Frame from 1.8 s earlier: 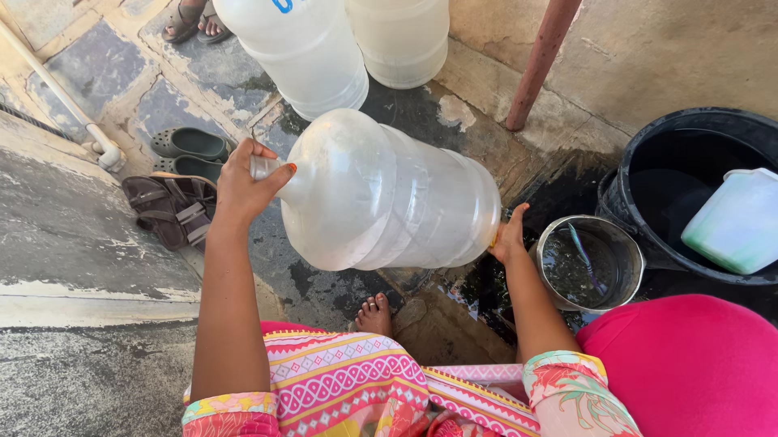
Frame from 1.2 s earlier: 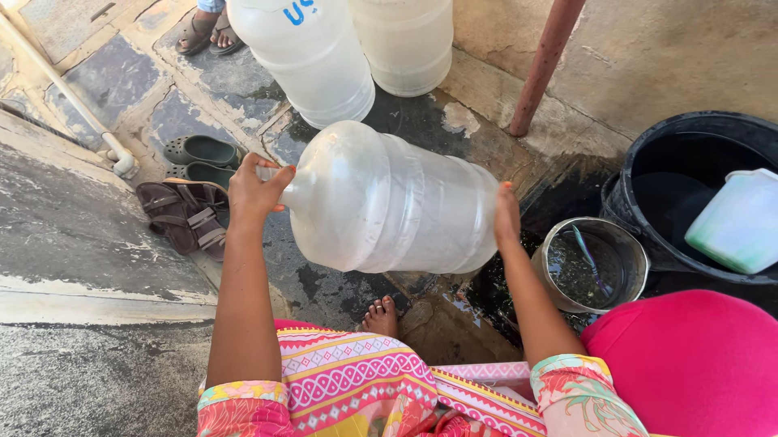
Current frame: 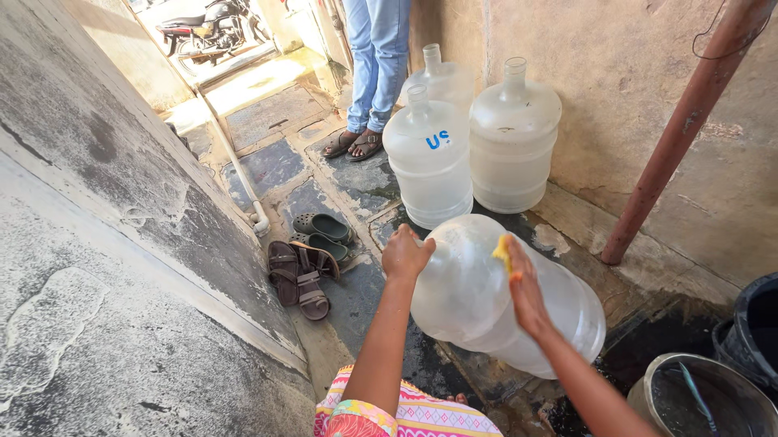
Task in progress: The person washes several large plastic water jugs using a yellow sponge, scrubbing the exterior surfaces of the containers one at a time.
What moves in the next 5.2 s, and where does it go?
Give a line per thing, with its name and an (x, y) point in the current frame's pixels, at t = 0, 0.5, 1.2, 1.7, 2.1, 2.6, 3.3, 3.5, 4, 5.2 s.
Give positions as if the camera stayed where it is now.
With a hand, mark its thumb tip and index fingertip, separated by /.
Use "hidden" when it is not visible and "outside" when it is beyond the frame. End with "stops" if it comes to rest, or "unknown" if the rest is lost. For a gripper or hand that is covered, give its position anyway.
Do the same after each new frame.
large translucent plastic water jug: (501, 297) (505, 291) (511, 294) (512, 301) (517, 289) (502, 283) (497, 285) (500, 288) (507, 291) (496, 287)
yellow sponge: (501, 251) (487, 270) (526, 269) (526, 258) (480, 303) (547, 272) (562, 288) (601, 315) (545, 270) (591, 313)
left hand: (432, 242)/(412, 239) (451, 249)/(427, 237) (469, 255)/(455, 240) (486, 263)/(472, 250) (475, 256)/(462, 244) (455, 249)/(442, 239) (432, 256)/(422, 248) (425, 260)/(416, 252) (425, 264)/(418, 257) (428, 249)/(417, 246)
right hand: (517, 278)/(512, 242) (468, 336)/(471, 276) (500, 327)/(520, 265) (499, 304)/(516, 247) (462, 372)/(462, 303) (532, 295)/(551, 260) (558, 302)/(567, 279) (594, 314)/(606, 308) (552, 282)/(551, 263) (608, 302)/(597, 301)

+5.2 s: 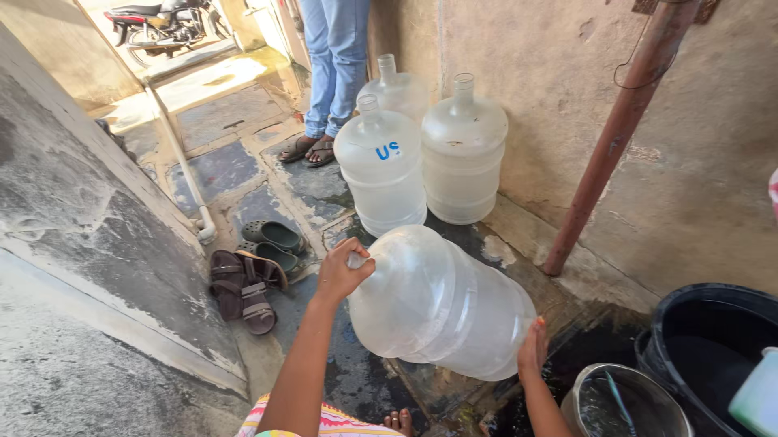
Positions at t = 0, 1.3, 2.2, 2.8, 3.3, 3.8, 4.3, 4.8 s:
yellow sponge: (536, 325) (465, 285) (465, 286) (455, 283) (435, 303) (465, 272) stops
left hand: (373, 262)/(362, 258) (378, 259)/(367, 254) (401, 275)/(380, 258) (414, 277)/(393, 258) (416, 271)/(401, 258) stops
right hand: (551, 314)/(543, 312) (478, 292)/(472, 263) (464, 325)/(472, 270) (444, 342)/(437, 287) (420, 377)/(415, 311) (450, 327)/(451, 272) (439, 332)/(448, 273) (440, 332)/(450, 276)

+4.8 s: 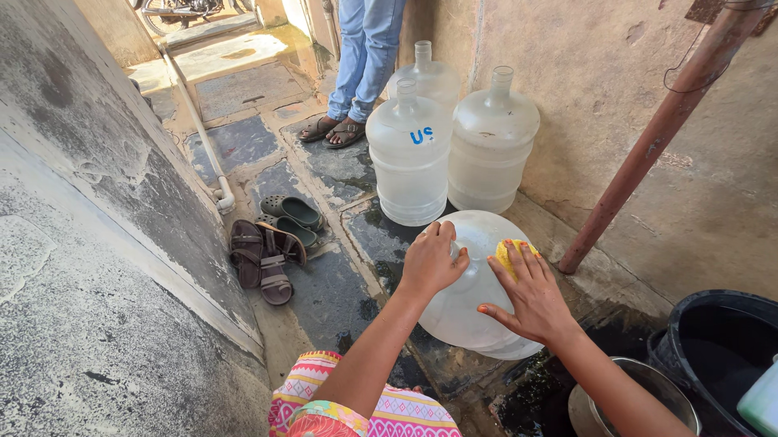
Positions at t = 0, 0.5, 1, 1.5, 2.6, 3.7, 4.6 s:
yellow sponge: (512, 252) (508, 255) (513, 254) (517, 252) (488, 271) (533, 266) (510, 263)
left hand: (462, 250)/(448, 238) (463, 253)/(450, 238) (463, 252)/(448, 237) (465, 252)/(451, 237) (461, 251)/(448, 237) (457, 250)/(435, 233) (431, 243)/(416, 239)
right hand: (479, 306)/(491, 255) (477, 310)/(494, 257) (480, 305)/(490, 253) (495, 308)/(499, 258) (468, 332)/(472, 271) (526, 282)/(534, 249) (511, 281)/(517, 245)

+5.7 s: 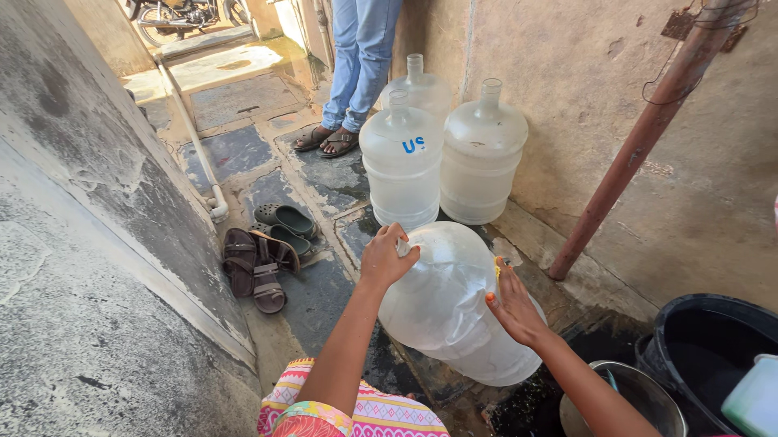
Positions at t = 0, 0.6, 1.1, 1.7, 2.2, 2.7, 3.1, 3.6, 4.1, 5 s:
yellow sponge: (498, 272) (499, 276) (505, 278) (502, 280) (504, 277) (505, 271) (510, 275) (499, 280) (539, 320) (498, 271)
right hand: (487, 296)/(502, 260) (493, 293)/(502, 258) (508, 293)/(510, 267) (496, 298)/(504, 263) (515, 278)/(508, 259) (509, 281)/(508, 260) (511, 282)/(508, 265) (500, 293)/(506, 266) (547, 315)/(543, 312) (501, 299)/(500, 258)

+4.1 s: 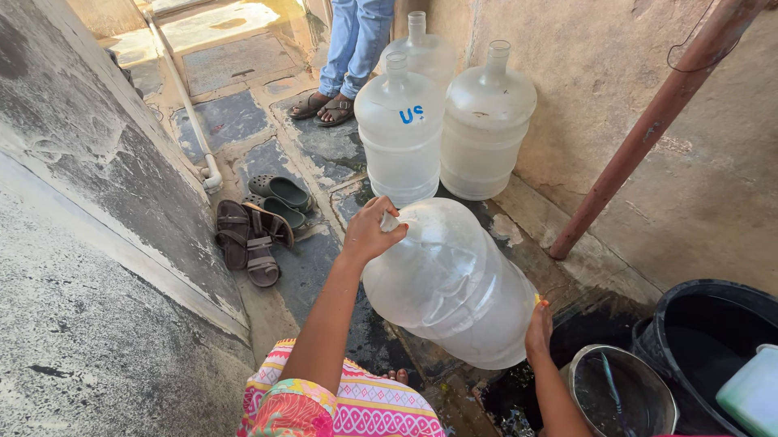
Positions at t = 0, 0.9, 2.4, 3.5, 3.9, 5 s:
large translucent plastic water jug: (447, 282) (463, 287) (463, 268) (461, 266) (459, 267) (459, 256)
yellow sponge: (537, 301) (494, 252) (658, 365) (520, 282) (521, 277) (469, 268)
left hand: (405, 229)/(390, 217) (412, 233)/(399, 219) (407, 217)/(395, 206) (409, 216)/(395, 206) (406, 218)/(394, 206) (406, 209)/(392, 200)
right hand: (546, 296)/(542, 292) (495, 283)/(497, 238) (661, 355)/(667, 352) (525, 286)/(518, 275) (509, 284)/(511, 277) (437, 303)/(475, 264)

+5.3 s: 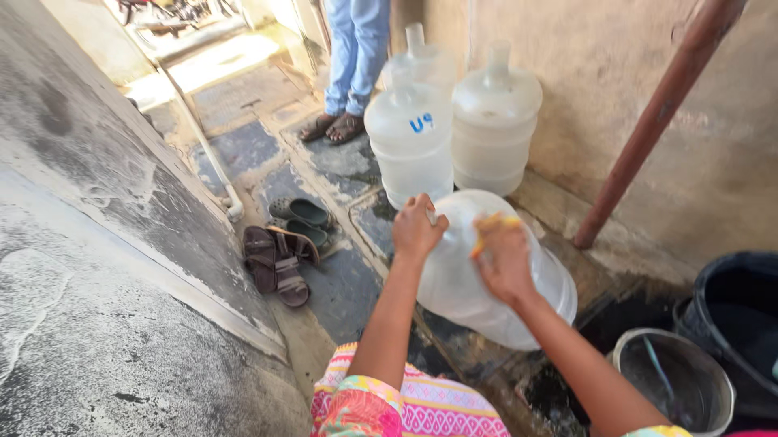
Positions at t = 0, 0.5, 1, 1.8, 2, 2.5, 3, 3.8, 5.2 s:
yellow sponge: (496, 233) (490, 227) (471, 280) (507, 280) (510, 273) (548, 264) (544, 259) (529, 269) (507, 249)
left hand: (440, 218)/(427, 209) (456, 216)/(442, 208) (446, 218)/(432, 210) (435, 225)/(420, 218) (435, 228)/(420, 220) (431, 225)/(417, 218) (430, 233)/(415, 225) (418, 229)/(403, 223) (418, 229)/(401, 226)
right hand: (470, 255)/(478, 222) (484, 235)/(481, 222) (462, 303)/(468, 285) (497, 295)/(507, 267) (506, 287)/(522, 256) (542, 267)/(548, 257) (548, 262)/(543, 247) (521, 286)/(533, 255) (526, 265)/(511, 233)

